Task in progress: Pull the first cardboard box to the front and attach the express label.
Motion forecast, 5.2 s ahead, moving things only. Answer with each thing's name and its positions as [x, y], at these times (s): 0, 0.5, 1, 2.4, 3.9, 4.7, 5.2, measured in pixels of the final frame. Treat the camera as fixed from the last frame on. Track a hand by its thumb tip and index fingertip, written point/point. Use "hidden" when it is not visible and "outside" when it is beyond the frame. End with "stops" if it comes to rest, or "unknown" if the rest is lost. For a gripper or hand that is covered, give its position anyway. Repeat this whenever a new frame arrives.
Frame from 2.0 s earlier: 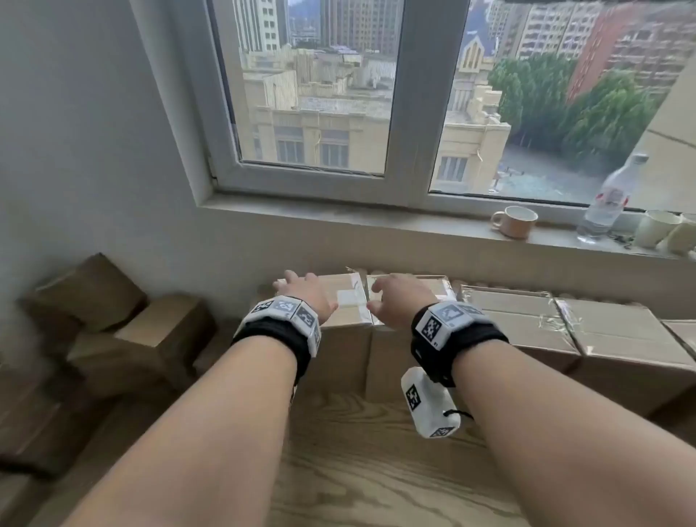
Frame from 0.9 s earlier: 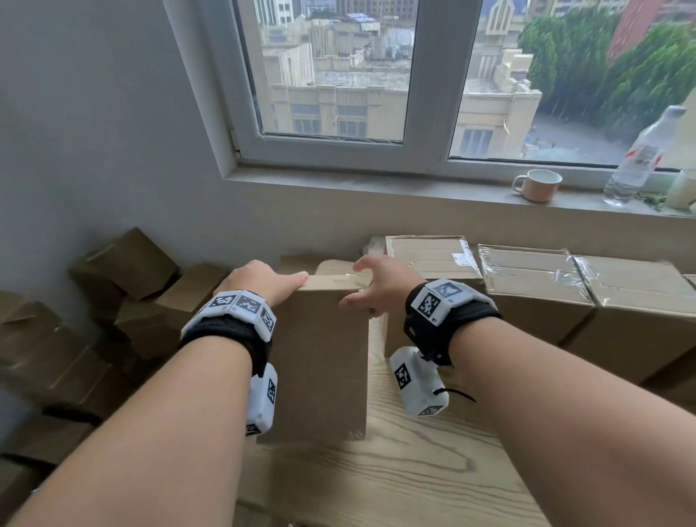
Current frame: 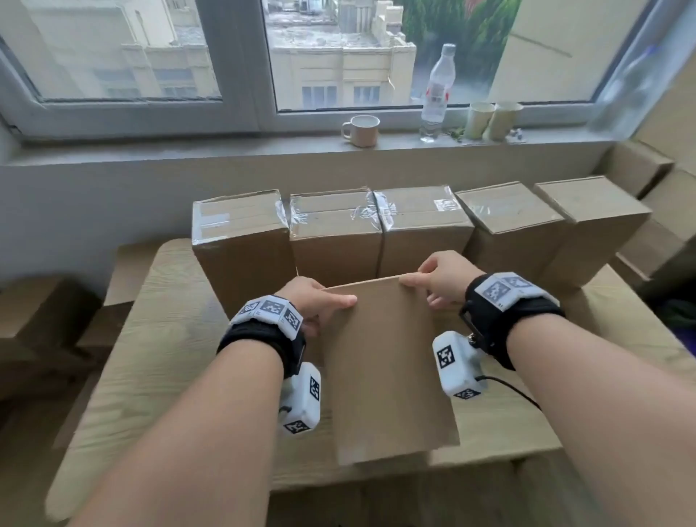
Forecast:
brown cardboard box: [386, 369] [417, 363] [426, 371] stops
white printed express label: hidden [543, 314] [543, 314] [531, 323] [512, 272] [502, 288] [499, 290]
left hand: [363, 301]/[336, 304] [403, 308]/[362, 297] [394, 302]/[380, 282] [439, 299]/[425, 296] [487, 264]/[485, 279] [475, 259]/[476, 262] [466, 261]/[469, 264]
right hand: [398, 279]/[417, 285] [443, 313]/[447, 300] [462, 311]/[466, 305] [530, 327]/[525, 323] [492, 271]/[490, 279] [485, 262]/[475, 262] [473, 261]/[469, 260]

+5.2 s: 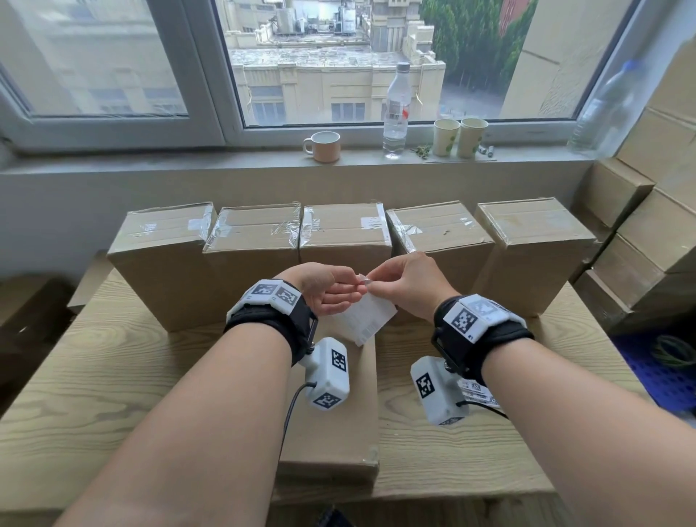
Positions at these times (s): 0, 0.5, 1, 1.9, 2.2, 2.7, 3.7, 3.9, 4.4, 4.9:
white printed express label: [363, 315] [364, 312] [359, 308] [359, 295] [359, 298] [361, 292] [280, 293] [279, 294] [279, 284] [286, 279]
translucent label backing paper: hidden hidden hidden hidden hidden [336, 297] [220, 355] [226, 343] hidden hidden
left hand: [361, 282]/[364, 285] [367, 287]/[368, 291] [367, 291]/[368, 292] [358, 290]/[358, 291] [357, 288]/[356, 281] [343, 292]/[342, 280] [215, 343]/[231, 335] [224, 333]/[242, 328] [258, 258]/[253, 285] [269, 282]/[271, 278]
right hand: [365, 282]/[364, 281] [367, 282]/[366, 282] [365, 283]/[367, 286] [365, 268]/[363, 283] [362, 283]/[365, 286] [364, 276]/[367, 280] [298, 278]/[294, 278] [295, 278]/[292, 278] [292, 262]/[293, 261] [278, 273]/[294, 271]

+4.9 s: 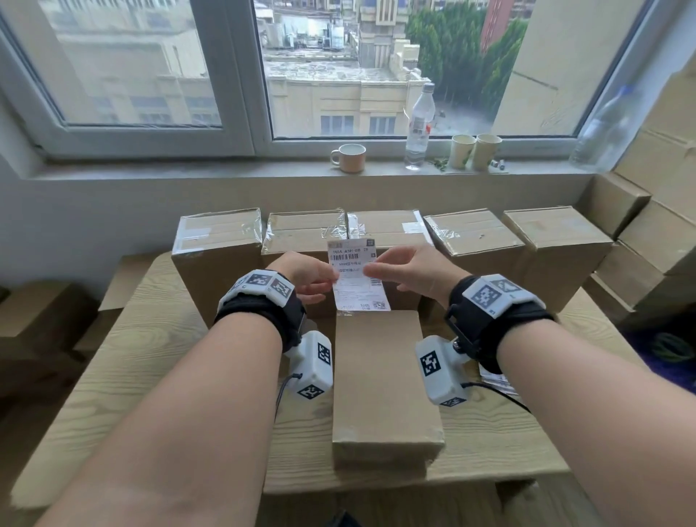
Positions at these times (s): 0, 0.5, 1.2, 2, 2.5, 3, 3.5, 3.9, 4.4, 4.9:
brown cardboard box: [383, 382] [383, 382] [383, 382] [383, 382] [383, 382] [383, 382] [383, 382] [383, 382] [361, 370] [213, 364]
white printed express label: [358, 276] [383, 312] [382, 354] [380, 357] [381, 362] [380, 359] [380, 358] [381, 358] [347, 343] [198, 348]
left hand: [339, 279]/[338, 276] [359, 316]/[363, 305] [363, 359]/[354, 338] [369, 350]/[346, 338] [366, 321]/[341, 325] [370, 357]/[327, 321] [369, 394]/[336, 332] [369, 380]/[346, 360] [326, 292]/[299, 313] [143, 270]/[132, 318]
right hand: [360, 269]/[367, 269] [404, 318]/[402, 312] [399, 355]/[398, 349] [386, 351]/[406, 348] [385, 321]/[409, 331] [384, 359]/[412, 354] [391, 390]/[419, 372] [402, 359]/[424, 357] [368, 312]/[399, 330] [222, 301]/[257, 311]

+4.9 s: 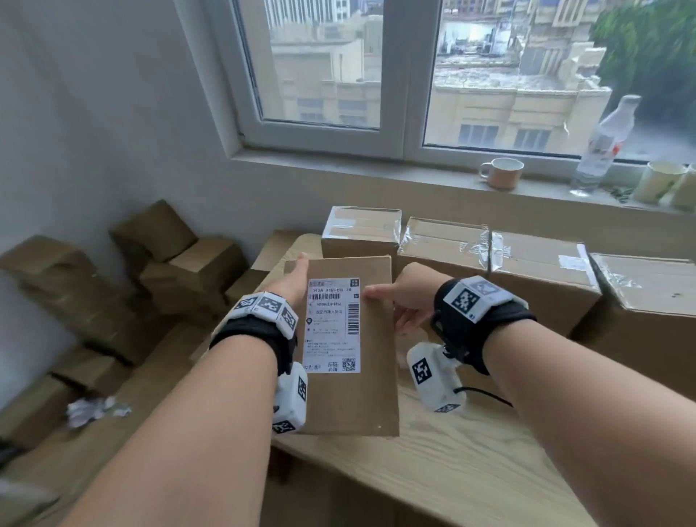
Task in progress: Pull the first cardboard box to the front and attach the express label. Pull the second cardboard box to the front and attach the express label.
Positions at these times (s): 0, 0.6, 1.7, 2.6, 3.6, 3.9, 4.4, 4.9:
brown cardboard box: [339, 343] [270, 288] [291, 254] stops
brown cardboard box: [361, 237] [361, 237] [361, 237] [358, 257] [340, 286] [337, 296] [410, 384] [508, 440]
white printed express label: [333, 325] [254, 289] [280, 271] stops
left hand: [308, 247]/[286, 283] [210, 227]/[213, 253] [250, 218]/[244, 209] [350, 255]/[332, 246] [324, 248]/[296, 254] [318, 228]/[286, 241] [386, 278]/[356, 294] [494, 342]/[458, 340]
right hand: [363, 290]/[389, 307] [286, 267]/[289, 274] [324, 254]/[318, 258] [392, 254]/[397, 253] [377, 258]/[383, 272] [368, 243]/[388, 258] [439, 276]/[466, 305] [564, 352]/[582, 377]

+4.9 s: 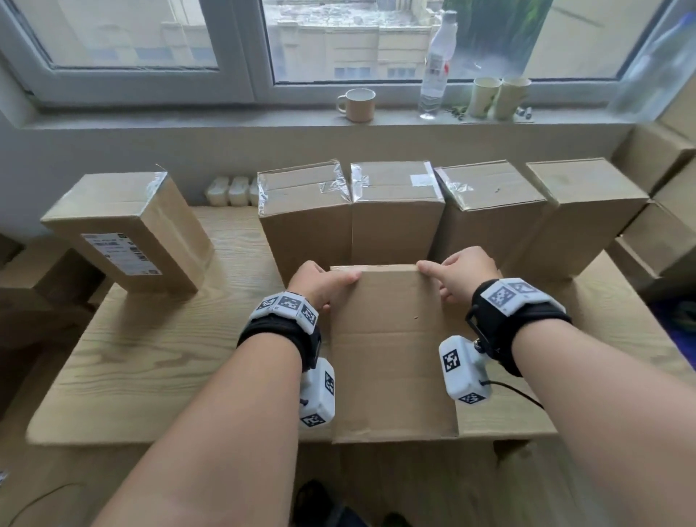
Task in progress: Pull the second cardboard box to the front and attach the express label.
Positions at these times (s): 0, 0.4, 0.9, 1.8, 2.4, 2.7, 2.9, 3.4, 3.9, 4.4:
brown cardboard box: [389, 352] [395, 334] [396, 336] stops
white printed express label: hidden hidden hidden [500, 312] [494, 316] [512, 282] [494, 260] [452, 243] [437, 240] [436, 241]
left hand: [361, 269]/[331, 277] [359, 274]/[339, 271] [379, 260]/[373, 252] [403, 256]/[399, 256] [402, 259]/[400, 259] [415, 253]/[417, 256] [442, 248]/[445, 256] [448, 237]/[447, 250] [428, 245]/[431, 244] [428, 240]/[431, 241]
right hand: [419, 261]/[437, 278] [425, 278]/[426, 268] [461, 282]/[463, 282] [488, 327]/[492, 328] [494, 323]/[498, 327] [526, 291]/[516, 285] [506, 261]/[489, 257] [455, 245]/[448, 245] [440, 244]/[437, 244] [432, 242]/[431, 245]

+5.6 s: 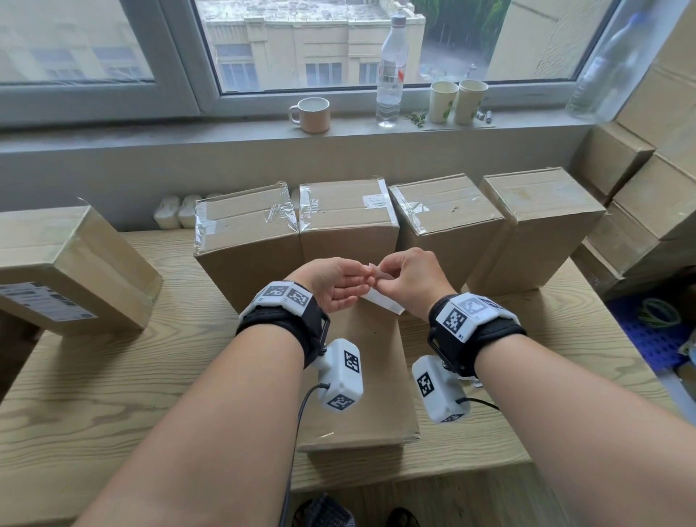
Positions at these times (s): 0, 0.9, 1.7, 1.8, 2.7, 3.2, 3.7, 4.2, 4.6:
white printed express label: [382, 296] [381, 292] [390, 320] [389, 319] [371, 321] [325, 283] [306, 305] [303, 307] [325, 305]
translucent label backing paper: hidden hidden hidden hidden hidden [284, 298] [234, 344] [241, 347] hidden
left hand: [370, 271]/[373, 273] [362, 291]/[364, 286] [360, 286]/[366, 289] [359, 286]/[364, 290] [350, 297]/[364, 287] [266, 310]/[264, 308] [216, 347]/[212, 344] [267, 299]/[264, 304] [302, 311]/[303, 307]
right hand: [372, 275]/[377, 287] [389, 264]/[398, 252] [370, 289]/[371, 289] [368, 289]/[371, 289] [362, 276]/[368, 276] [358, 265]/[365, 258] [328, 287]/[328, 273] [325, 287]/[319, 271] [348, 290]/[352, 264]

